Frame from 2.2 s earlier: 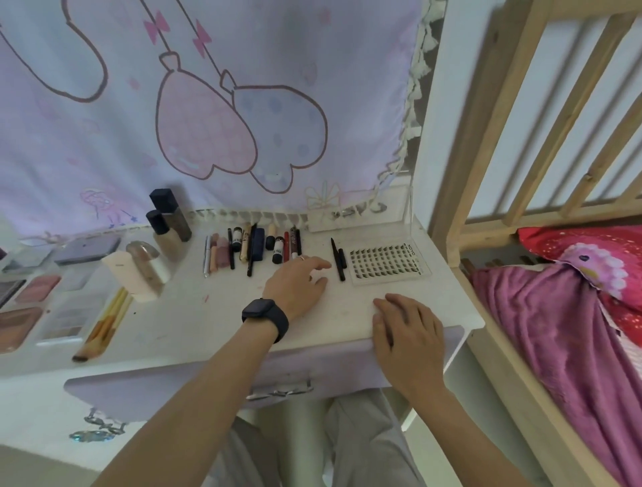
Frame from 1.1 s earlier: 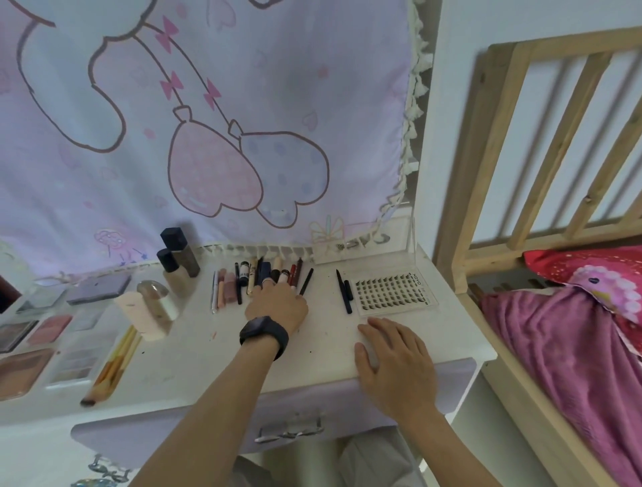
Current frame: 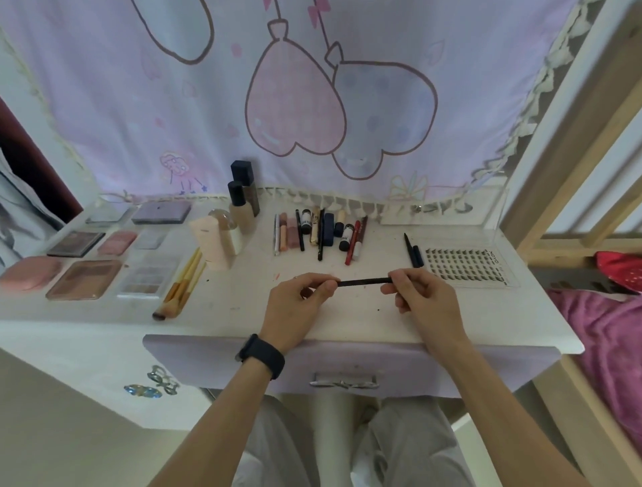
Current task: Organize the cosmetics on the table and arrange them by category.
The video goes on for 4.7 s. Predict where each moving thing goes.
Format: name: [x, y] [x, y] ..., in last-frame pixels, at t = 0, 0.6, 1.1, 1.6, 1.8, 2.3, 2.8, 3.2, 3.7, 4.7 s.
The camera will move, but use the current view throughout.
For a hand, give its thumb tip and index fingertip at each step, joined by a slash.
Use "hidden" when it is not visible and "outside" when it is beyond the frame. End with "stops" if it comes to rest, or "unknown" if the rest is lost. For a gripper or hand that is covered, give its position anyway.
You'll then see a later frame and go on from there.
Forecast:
thin black eyeliner pencil: [361, 282] [363, 283] [359, 279] [317, 239] [344, 220] [386, 249] [403, 253] [403, 253] [407, 243] [405, 239]
black eyeliner cap: hidden hidden hidden [430, 258] [420, 273] [429, 258] [416, 253] [407, 249] stops
left hand: [333, 281]/[338, 279] [333, 282]/[337, 279] [341, 272]/[346, 270] [301, 247]/[298, 246] [331, 250]/[334, 247] [386, 260]/[384, 268] [389, 256]/[382, 254] [400, 270]/[400, 256] [419, 273]/[417, 250] [419, 263]/[415, 243]
right hand: [396, 273]/[390, 274] [399, 273]/[394, 278] [390, 276]/[378, 292] [441, 256]/[426, 274] [419, 274]/[415, 277] [426, 256]/[424, 261] [397, 244]/[407, 249] [451, 306]/[454, 301] [454, 310]/[454, 306] [453, 312]/[454, 307]

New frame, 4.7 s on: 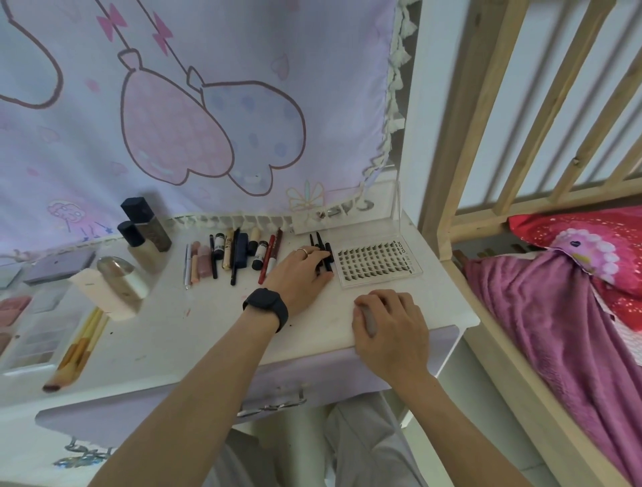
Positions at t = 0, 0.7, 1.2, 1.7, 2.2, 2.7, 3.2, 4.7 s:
reddish-brown lip gloss tube: [276, 245] [276, 245] [279, 241] [275, 254] [282, 273] [252, 311] [279, 305] [280, 307]
left hand: [329, 268]/[326, 247] [262, 274]/[257, 264] [266, 261]/[258, 252] [270, 267]/[256, 288] [249, 310]/[256, 316] [244, 329]/[242, 302] [266, 311]/[267, 303] [262, 311]/[268, 299]
right hand: [361, 311]/[364, 305] [313, 318]/[318, 296] [314, 319]/[320, 299] [314, 318]/[319, 298] [281, 295]/[279, 293] [258, 323]/[245, 316] [282, 285]/[292, 307] [290, 287]/[292, 302]

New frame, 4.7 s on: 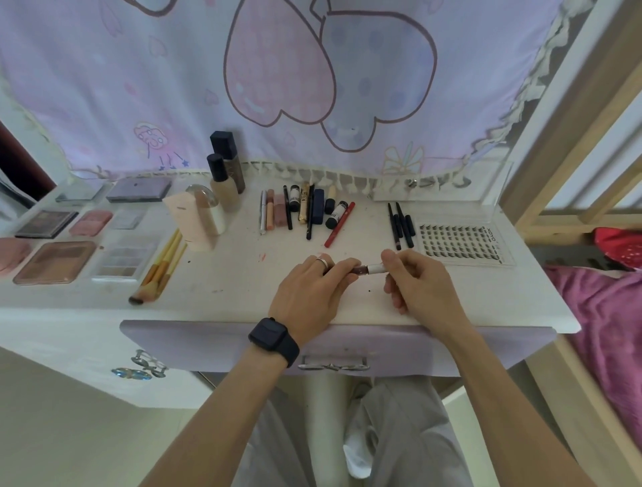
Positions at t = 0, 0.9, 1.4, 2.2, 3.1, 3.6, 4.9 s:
reddish-brown lip gloss tube: [358, 270] [358, 266] [354, 261] [346, 257] [317, 242] [347, 247] [418, 281]
lip gloss wand with white handle: hidden [386, 264] [399, 254] [397, 255] [401, 236] [433, 271] [429, 285]
left hand: [350, 269]/[351, 259] [348, 269]/[348, 257] [343, 265]/[342, 255] [332, 262]/[334, 252] [313, 252]/[316, 237] [350, 243]/[348, 235] [420, 279]/[407, 279]
right hand: [383, 250]/[379, 267] [395, 253]/[386, 256] [420, 250]/[410, 241] [428, 248]/[417, 248] [433, 249]/[427, 247] [440, 298]/[449, 299] [429, 319]/[437, 305]

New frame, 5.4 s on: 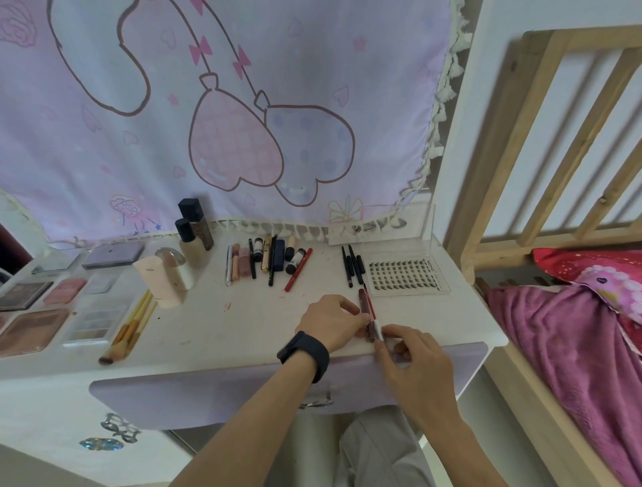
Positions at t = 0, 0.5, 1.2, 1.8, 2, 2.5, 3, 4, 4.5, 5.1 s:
red makeup pencil: [298, 269] [298, 269] [298, 269] [298, 269] [309, 267] [275, 282] [269, 301] [278, 301] [255, 286] [281, 305]
left hand: [370, 311]/[359, 314] [370, 313]/[360, 313] [366, 313]/[358, 309] [295, 275]/[284, 273] [290, 272]/[286, 274] [248, 296]/[252, 290] [239, 302]/[244, 308] [247, 307]/[253, 315] [248, 283]/[261, 283] [267, 308]/[265, 306]
right hand: [377, 347]/[382, 333] [376, 349]/[382, 333] [375, 354]/[383, 333] [411, 328]/[412, 311] [412, 327]/[413, 311] [315, 313]/[321, 309] [294, 286]/[301, 311] [306, 285]/[309, 309] [279, 295]/[277, 316] [289, 286]/[303, 317]

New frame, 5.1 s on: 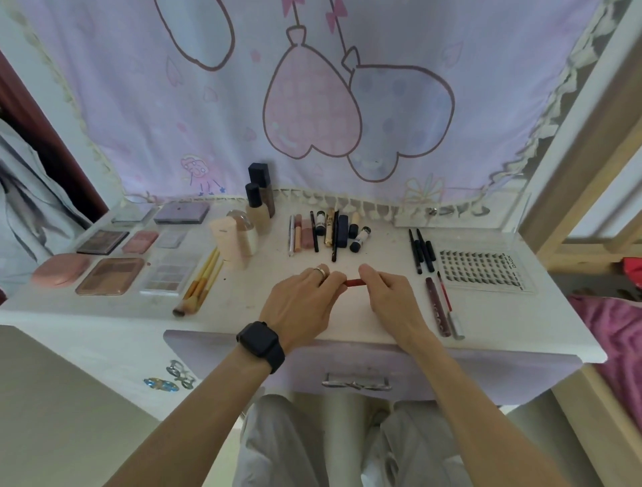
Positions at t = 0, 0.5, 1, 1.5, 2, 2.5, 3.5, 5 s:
red makeup pencil: [353, 283] [354, 290] [323, 250] [383, 265] [397, 256] [407, 248] stops
red pencil cap: hidden hidden [408, 240] [422, 267] [423, 246] [408, 251] stops
left hand: [339, 285]/[334, 282] [342, 289]/[327, 301] [315, 256]/[323, 263] [382, 263]/[389, 260] [404, 254]/[396, 259] [391, 250]/[389, 245] [448, 333]/[446, 304] [410, 283]/[413, 267]
right hand: [361, 264]/[375, 299] [366, 274]/[378, 300] [413, 226]/[421, 265] [426, 276]/[419, 270] [432, 245]/[425, 247] [419, 234]/[418, 246] [457, 335]/[458, 311] [465, 333]/[464, 309]

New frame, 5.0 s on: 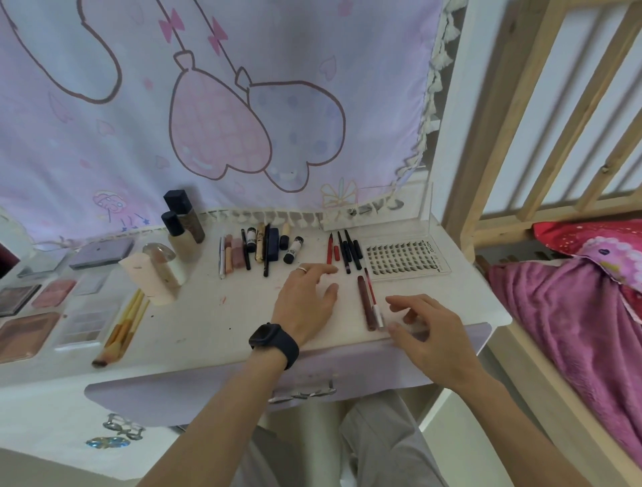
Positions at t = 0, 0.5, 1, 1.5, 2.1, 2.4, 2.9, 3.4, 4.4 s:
small white tube with black ends: [293, 250] [293, 250] [293, 250] [293, 250] [294, 245] [279, 251] [277, 293] [276, 305] [284, 298]
left hand: [336, 285]/[337, 269] [335, 269]/[337, 259] [338, 267]/[338, 258] [299, 269]/[300, 253] [290, 251]/[289, 242] [256, 248]/[263, 245] [254, 283]/[264, 293] [253, 284]/[249, 320] [271, 298]/[271, 290]
right hand: [388, 323]/[385, 300] [411, 302]/[408, 293] [412, 301]/[409, 294] [406, 303]/[403, 287] [292, 329]/[289, 304] [289, 328]/[288, 300] [278, 278]/[285, 314] [277, 292]/[290, 320] [279, 277]/[290, 314]

